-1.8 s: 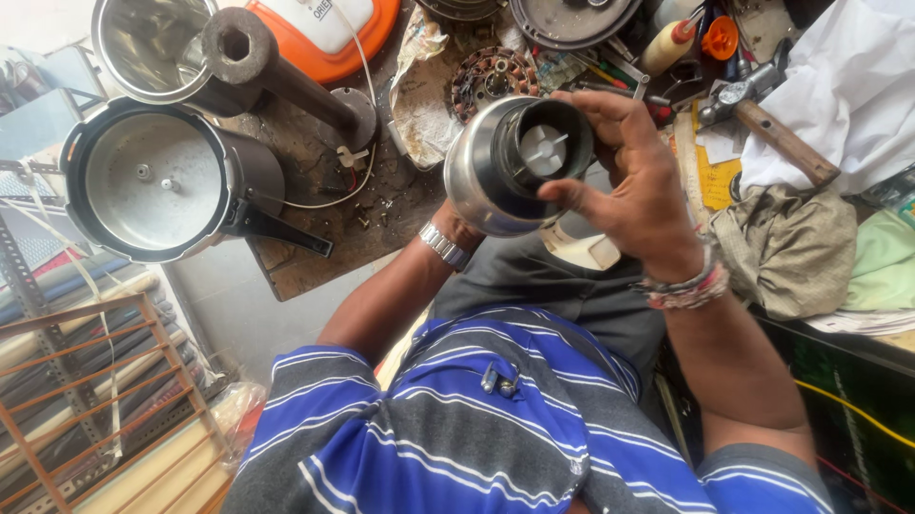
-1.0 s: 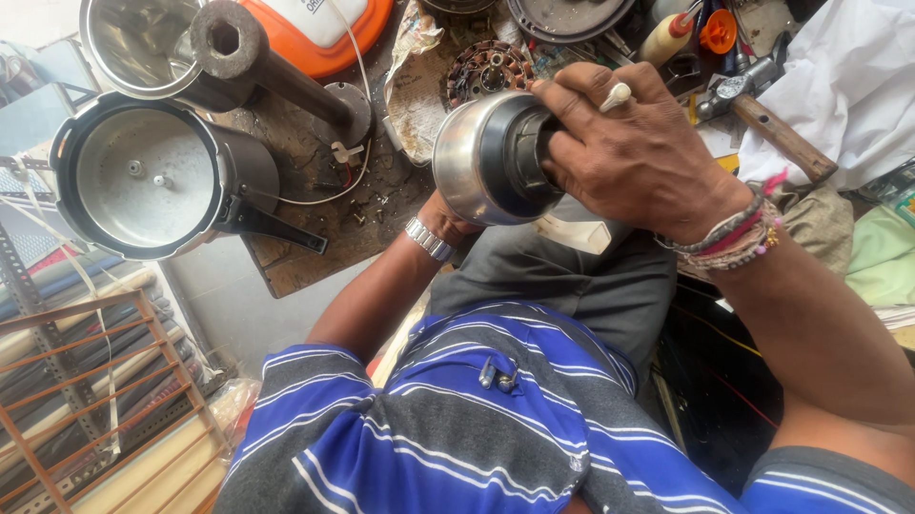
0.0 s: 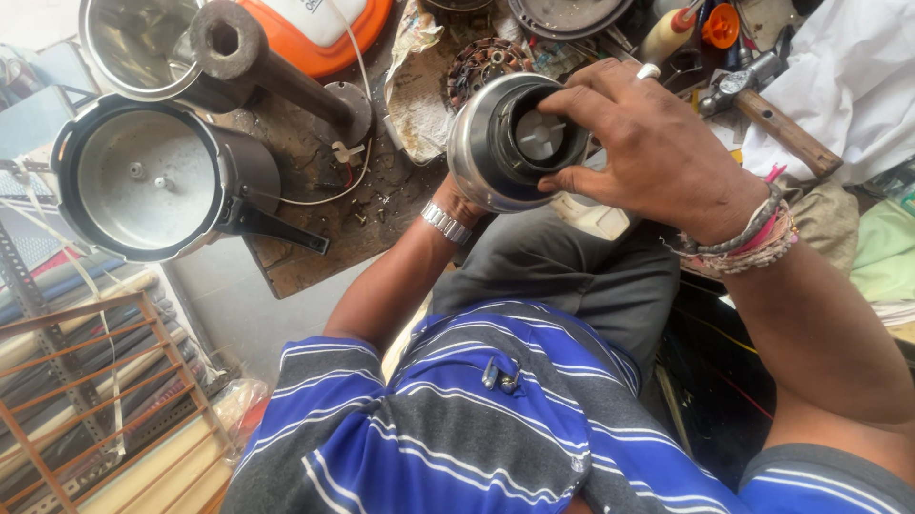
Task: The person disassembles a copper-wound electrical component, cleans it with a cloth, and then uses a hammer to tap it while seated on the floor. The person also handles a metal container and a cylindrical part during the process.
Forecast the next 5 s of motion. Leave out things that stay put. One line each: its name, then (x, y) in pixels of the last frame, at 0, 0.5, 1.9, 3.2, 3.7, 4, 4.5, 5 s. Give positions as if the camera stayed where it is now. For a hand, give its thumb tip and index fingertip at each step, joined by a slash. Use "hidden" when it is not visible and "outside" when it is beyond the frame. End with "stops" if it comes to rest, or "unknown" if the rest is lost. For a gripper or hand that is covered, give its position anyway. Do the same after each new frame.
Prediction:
white plastic coupler: (539, 134) (550, 134) (608, 96) (607, 113) (607, 113) (607, 113) hidden hidden
left hand: (525, 143)/(542, 101) (544, 160)/(552, 98) (507, 117)/(532, 110) (495, 124)/(513, 121) (496, 125)/(514, 120) (505, 119)/(531, 110) (531, 115)/(559, 104) (530, 118)/(555, 107)
right hand: (550, 192)/(557, 115) (554, 195)/(579, 115) (620, 85)/(618, 84) unknown

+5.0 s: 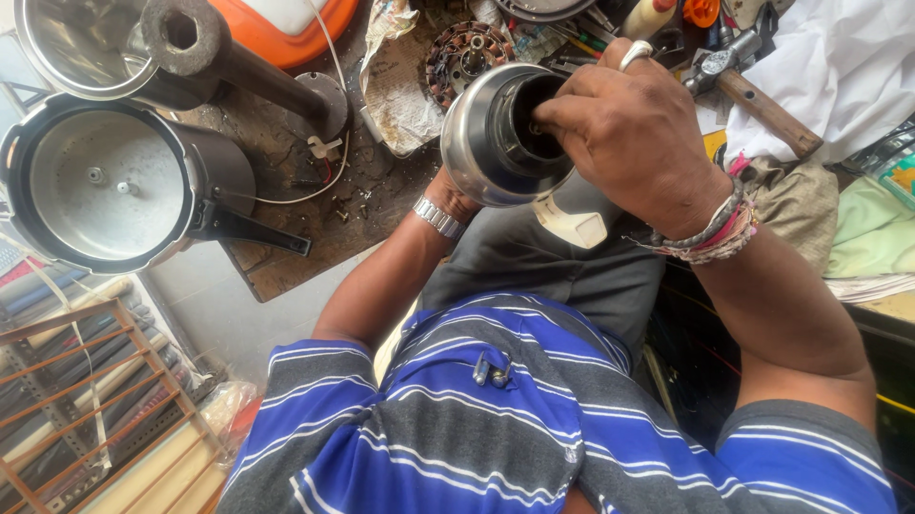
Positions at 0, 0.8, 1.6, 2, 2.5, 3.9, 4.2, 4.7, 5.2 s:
steel mixer jar with black base: (506, 136) (512, 143) (514, 144) (512, 148) (514, 146) (488, 128) (490, 128) (501, 137) (508, 144)
white plastic coupler: hidden hidden hidden hidden hidden (575, 107) (591, 76) (542, 117) (543, 136)
left hand: (505, 116)/(531, 103) (512, 126)/(542, 118) (508, 126)/(533, 121) (511, 130)/(535, 124) (516, 130)/(542, 124) (478, 114)/(503, 108) (486, 113)/(508, 105) (517, 135)/(535, 109) (514, 134)/(543, 125)
right hand: (553, 123)/(550, 119) (560, 135)/(559, 130) (569, 140)/(570, 122) (561, 152)/(569, 134) (564, 133)/(572, 123) (575, 114)/(594, 103) (584, 73)/(601, 65) (547, 144)/(538, 110) (540, 142)/(555, 123)

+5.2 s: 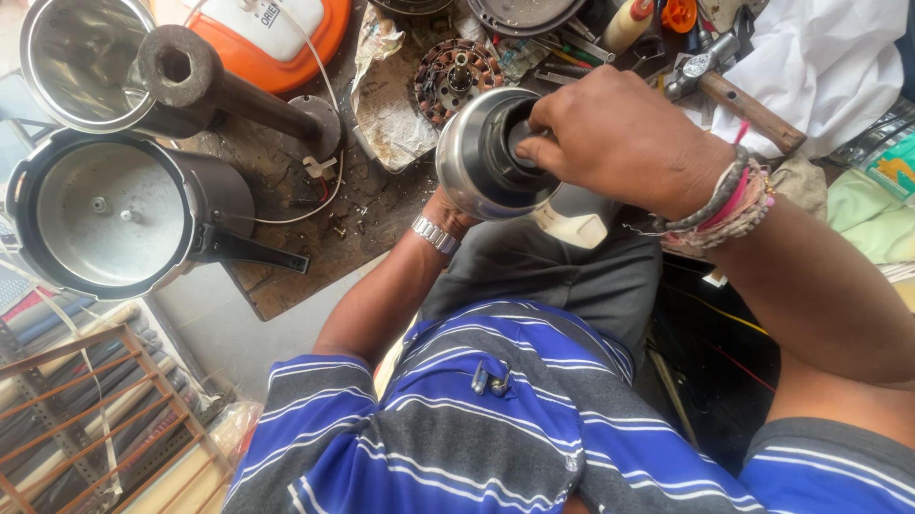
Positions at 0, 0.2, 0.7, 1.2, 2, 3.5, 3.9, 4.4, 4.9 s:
steel mixer jar with black base: (497, 153) (499, 158) (501, 158) (510, 153) (501, 159) (504, 137) (497, 150) (500, 146) (590, 119)
left hand: (503, 142)/(531, 132) (507, 151)/(530, 133) (515, 157)/(534, 120) (511, 134)/(532, 106) (500, 130)/(520, 97) (491, 125)/(518, 99) (481, 142)/(506, 114) (493, 124)/(519, 85) (535, 221)/(536, 140)
right hand: (525, 149)/(540, 130) (533, 166)/(550, 152) (561, 166)/(546, 174) (603, 95)/(558, 68) (540, 164)/(544, 130) (575, 136)/(578, 93) (574, 156)/(569, 116) (548, 148)/(546, 84) (631, 69)/(580, 54)

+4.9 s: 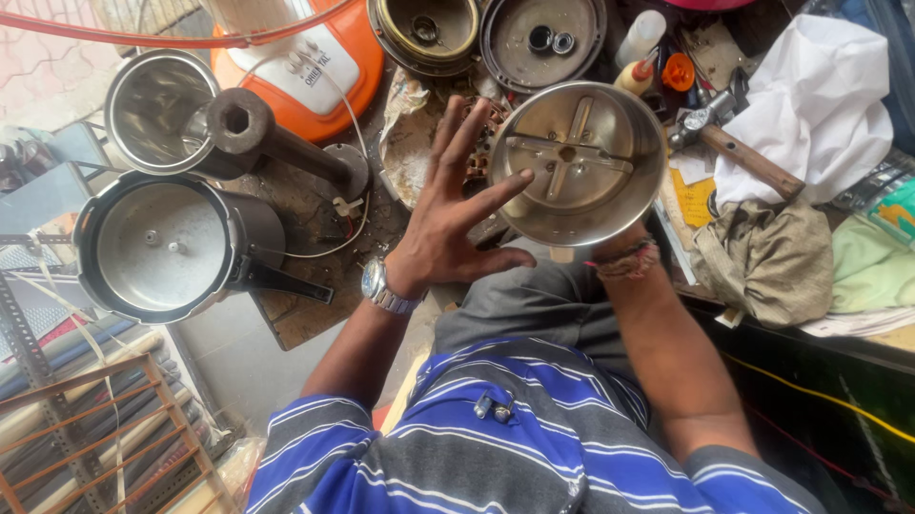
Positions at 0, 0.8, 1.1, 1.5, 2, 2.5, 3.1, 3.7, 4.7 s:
flanged metal cylinder stand: (293, 150) (293, 150) (293, 150) (293, 150) (293, 150) (293, 150) (293, 150) (279, 166) (254, 108)
left hand: (526, 255)/(525, 183) (526, 227)/(507, 200) (526, 227)/(506, 201) unknown
right hand: (611, 122)/(567, 109) (592, 135)/(543, 125) (597, 134)/(548, 125) (564, 146)/(540, 140) (551, 145)/(535, 141) (532, 157)/(526, 150) (581, 183)/(583, 168) (653, 198)/(664, 186) (644, 180)/(667, 159)

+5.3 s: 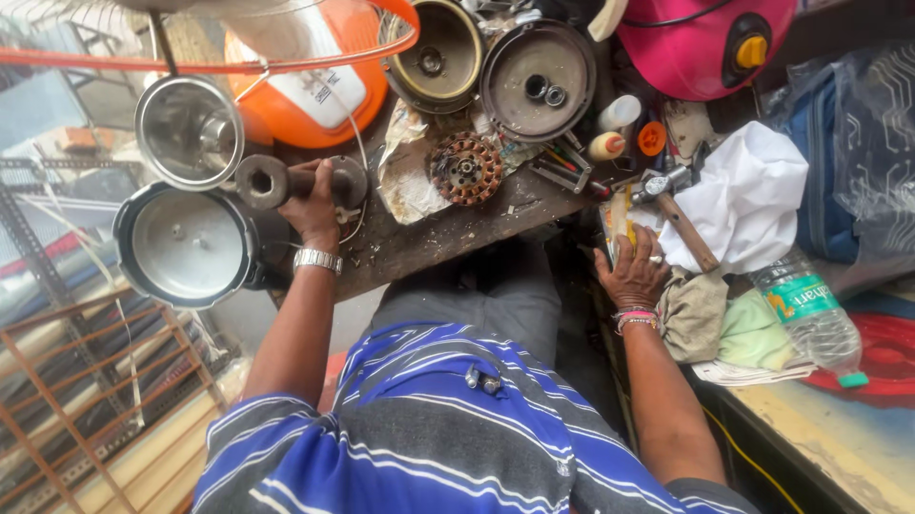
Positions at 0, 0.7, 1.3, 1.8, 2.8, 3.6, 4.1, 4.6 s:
flanged metal cylinder stand: (300, 183) (301, 221) (461, 348) (467, 343) (521, 239) (494, 278) stops
copper-wound motor stator: (465, 168) (465, 168) (465, 168) (465, 168) hidden hidden hidden (549, 291)
left hand: (325, 165)/(315, 166) (341, 203)/(321, 200) (485, 351)/(475, 340) (488, 344)/(480, 333) (538, 240)/(533, 221) unknown
right hand: (598, 250)/(622, 237) (599, 250)/(622, 237) (592, 262)/(615, 252) (584, 259)/(609, 248) (567, 247)/(592, 235) (576, 261)/(588, 247) (586, 260)/(590, 254) (591, 248)/(598, 245)

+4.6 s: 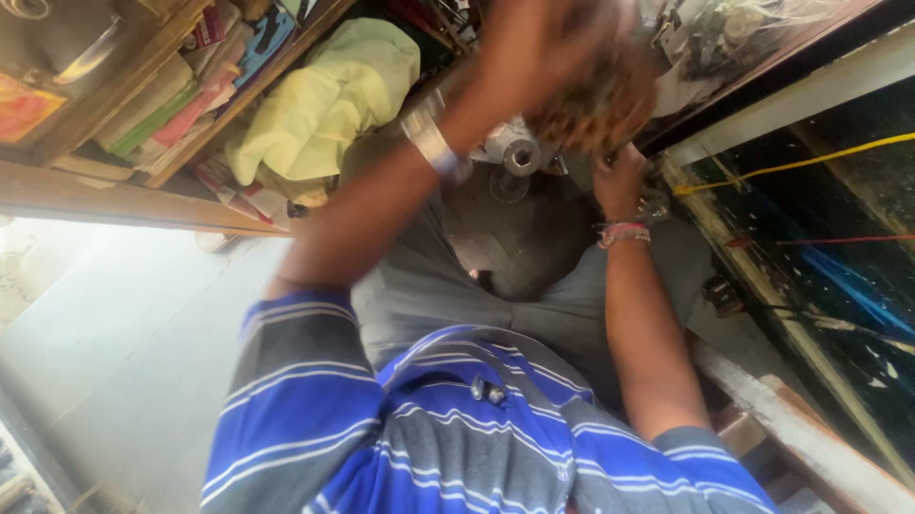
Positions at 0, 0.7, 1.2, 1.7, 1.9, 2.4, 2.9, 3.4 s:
copper-wound motor stator: (593, 97) (512, 164) stops
pale yellow cloth: (326, 103) (303, 124) (264, 156) (231, 172) stops
left hand: (599, 38)/(588, 26) (448, 102)/(449, 65) (225, 100)/(209, 89) (361, 90)/(340, 65) (405, 54)/(399, 21) (349, 54)/(337, 28) (403, 82)/(366, 46) (401, 41)/(392, 44)
right hand: (597, 142)/(605, 133) (576, 142)/(580, 134) (577, 153)/(579, 142) (577, 148)/(583, 136) (580, 146)/(584, 136) (580, 144)/(579, 133) (576, 145)/(575, 139) (582, 144)/(583, 135)

